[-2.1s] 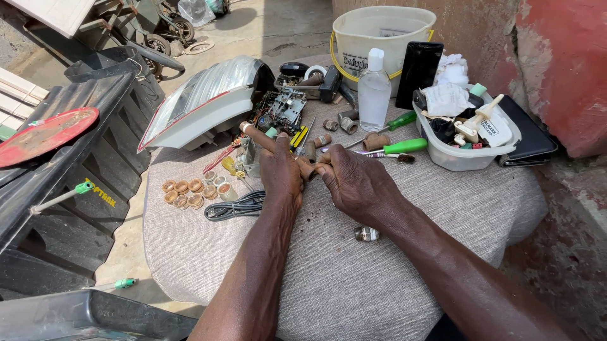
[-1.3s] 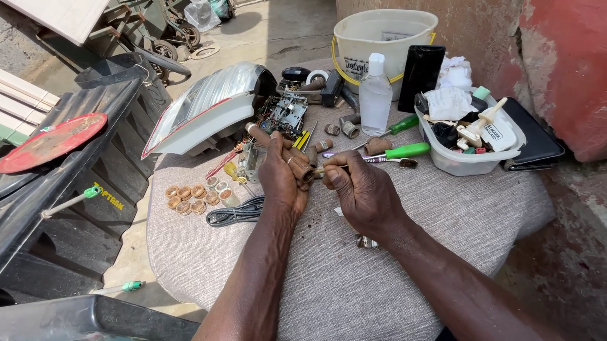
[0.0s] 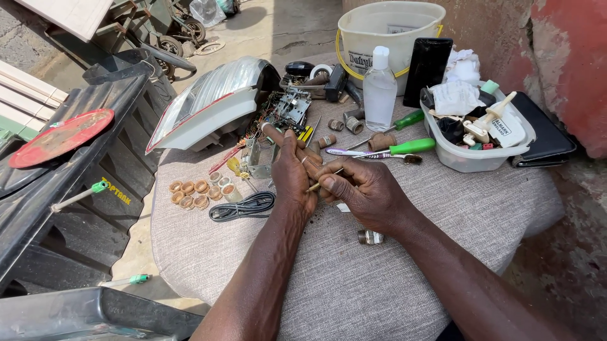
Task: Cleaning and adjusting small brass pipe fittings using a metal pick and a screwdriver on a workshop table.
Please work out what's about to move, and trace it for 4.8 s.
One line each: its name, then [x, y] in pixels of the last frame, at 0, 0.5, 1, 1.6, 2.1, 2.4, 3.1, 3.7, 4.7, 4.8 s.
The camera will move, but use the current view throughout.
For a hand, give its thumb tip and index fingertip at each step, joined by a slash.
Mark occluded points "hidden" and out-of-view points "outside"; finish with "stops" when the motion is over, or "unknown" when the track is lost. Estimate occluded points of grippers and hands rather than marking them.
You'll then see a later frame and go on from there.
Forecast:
rusty pipe with coupling: [292, 152] [289, 151] [291, 150] [302, 147] [313, 147] [316, 148] [304, 148] [289, 151] stops
thin brass-colored metal pick: [326, 180] [324, 176] [327, 175] [349, 169] [347, 173] [352, 165] [346, 165] [328, 170] [332, 170] [334, 169]
left hand: [289, 132]/[304, 146] [285, 130]/[300, 146] [290, 130]/[304, 144] [309, 126]/[314, 140] [320, 130]/[329, 139] [322, 130]/[332, 139] [307, 131]/[320, 144] [290, 131]/[298, 147] [288, 128]/[286, 137] [290, 132]/[299, 146]
right hand: [325, 175]/[316, 178] [325, 175]/[315, 171] [328, 172]/[321, 170] [349, 155]/[347, 174] [347, 157]/[350, 178] [354, 150]/[354, 171] [348, 151]/[346, 169] [336, 157]/[334, 160] [332, 158]/[336, 171] [336, 156]/[335, 178]

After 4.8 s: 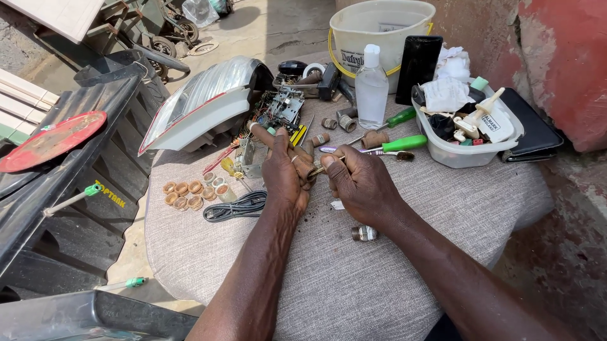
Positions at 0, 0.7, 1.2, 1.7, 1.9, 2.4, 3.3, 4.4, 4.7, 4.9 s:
thin brass-colored metal pick: [326, 167] [314, 172] [310, 176] [314, 178] [315, 176] [312, 176] [310, 174] [314, 172] [303, 176] [302, 175]
left hand: [282, 131]/[291, 145] [263, 127]/[284, 134] [254, 128]/[280, 143] [260, 134]/[287, 150] [243, 122]/[280, 138] [253, 130]/[284, 140] [275, 135]/[287, 149] [285, 130]/[290, 141] [279, 130]/[288, 141] [285, 136]/[284, 144]
right hand: [328, 154]/[327, 176] [323, 161]/[311, 166] [314, 172]/[316, 176] [318, 161]/[321, 181] [320, 164]/[310, 190] [317, 167]/[317, 172] [313, 169]/[316, 169] [319, 169]/[321, 169] [308, 172]/[313, 171] [307, 172]/[316, 171]

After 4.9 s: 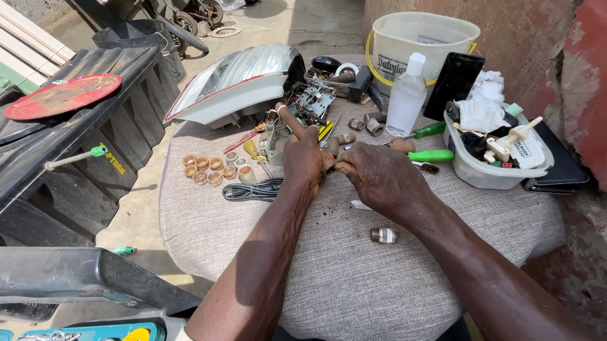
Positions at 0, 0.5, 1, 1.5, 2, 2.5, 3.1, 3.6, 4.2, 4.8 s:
rusty pipe with coupling: [303, 136] [303, 137] [307, 139] [310, 137] [311, 138] [309, 138] [317, 141] [307, 135] [304, 135] [309, 137]
thin brass-colored metal pick: [333, 168] [331, 169] [344, 166] [339, 169] [340, 169] [335, 174] [346, 168] [356, 160] [341, 168] [334, 175]
left hand: [316, 127]/[310, 136] [320, 125]/[312, 135] [317, 131]/[318, 140] [315, 128]/[315, 134] [322, 128]/[319, 137] [323, 129]/[317, 138] [324, 123]/[332, 140] [310, 120]/[317, 135] [311, 121]/[308, 129] [319, 123]/[320, 137]
right hand: [339, 166]/[347, 166] [332, 168]/[343, 170] [346, 160]/[345, 173] [345, 167]/[349, 168] [346, 167]/[347, 167] [340, 172]/[352, 175] [349, 160]/[350, 176] [363, 153]/[357, 163] [345, 167]/[350, 167] [340, 172]/[350, 171]

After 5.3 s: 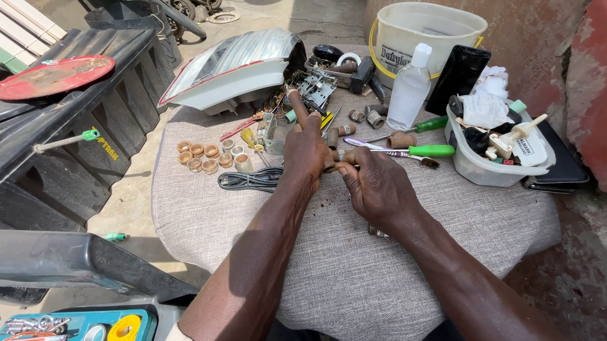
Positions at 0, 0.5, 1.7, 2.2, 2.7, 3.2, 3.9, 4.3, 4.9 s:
rusty pipe with coupling: [309, 129] [305, 129] [306, 123] [298, 124] [295, 124] [301, 128] stops
thin brass-colored metal pick: [334, 168] [332, 169] [341, 160] [344, 155] [355, 151] [340, 158] [338, 158] [338, 158] [344, 159]
left hand: [320, 115]/[318, 128] [319, 116]/[311, 123] [303, 101]/[319, 117] [297, 107]/[312, 123] [307, 108]/[305, 118] [309, 113]/[306, 127] [313, 109]/[303, 123] [304, 112]/[302, 124] [310, 110]/[300, 120]
right hand: [340, 167]/[347, 167] [335, 170]/[344, 172] [355, 150]/[338, 171] [351, 154]/[346, 151] [358, 155]/[344, 144] [345, 158]/[345, 150] [345, 160]/[342, 151] [343, 163]/[342, 159] [349, 161]/[347, 157]

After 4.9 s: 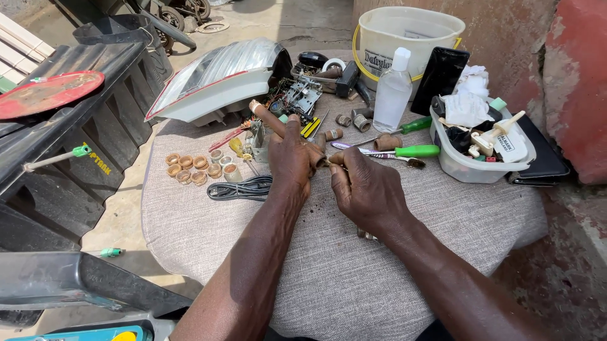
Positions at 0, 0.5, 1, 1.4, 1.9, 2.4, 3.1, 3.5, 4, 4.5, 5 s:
rusty pipe with coupling: [287, 133] [290, 132] [296, 128] [318, 126] [360, 139] [347, 132] [325, 135] [331, 152] [332, 158] [334, 162] [338, 167]
thin brass-colored metal pick: [330, 164] [357, 155] [353, 154] [371, 148] [388, 154] [398, 141] [389, 139] [388, 143] [394, 156] [384, 169] [379, 165]
left hand: [295, 117]/[287, 127] [296, 119]/[297, 127] [303, 121]/[296, 129] [325, 121]/[326, 125] [358, 157]/[373, 123] [356, 141]/[361, 118] [343, 132]/[333, 129] [362, 143]/[343, 161] [360, 154]/[337, 167] [359, 162]/[338, 171] [359, 167]/[339, 172]
right hand: [335, 166]/[333, 162] [359, 155]/[351, 149] [355, 157]/[343, 149] [344, 157]/[357, 132] [353, 152]/[375, 132] [390, 138]/[384, 123] [401, 132]/[382, 138] [398, 132]/[381, 140] [403, 157]/[386, 145] [391, 169]/[372, 159] [383, 167]/[368, 156]

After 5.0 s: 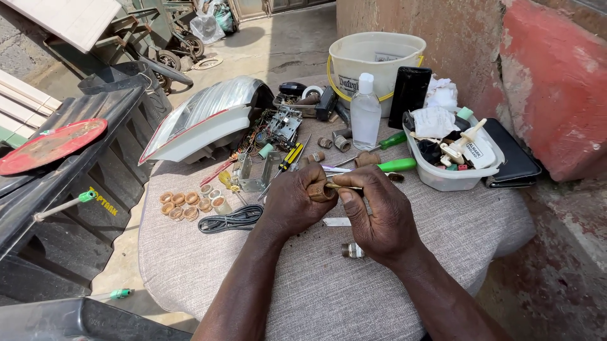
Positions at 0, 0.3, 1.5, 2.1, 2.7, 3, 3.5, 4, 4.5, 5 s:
rusty pipe with coupling: [316, 190] [316, 192] [316, 194] [309, 193] [299, 188] [296, 186] [303, 182] stops
thin brass-colored metal pick: [345, 187] [340, 191] [349, 189] [350, 190] [337, 195] [346, 191] [360, 187] [335, 193] [348, 192] [367, 189]
left hand: [335, 188]/[317, 194] [334, 193]/[318, 193] [343, 191]/[319, 194] [343, 188]/[319, 196] [346, 188]/[321, 195] [345, 196]/[323, 190] [343, 178]/[322, 186] [338, 177]/[320, 189] [341, 175]/[323, 184] [333, 168]/[310, 181]
right hand: [349, 188]/[335, 179] [337, 190]/[332, 186] [352, 188]/[338, 186] [355, 184]/[345, 193] [337, 193]/[334, 188] [344, 188]/[344, 196] [371, 191]/[354, 193] [335, 196]/[334, 187] [352, 190]/[342, 201] [373, 182]/[362, 191]

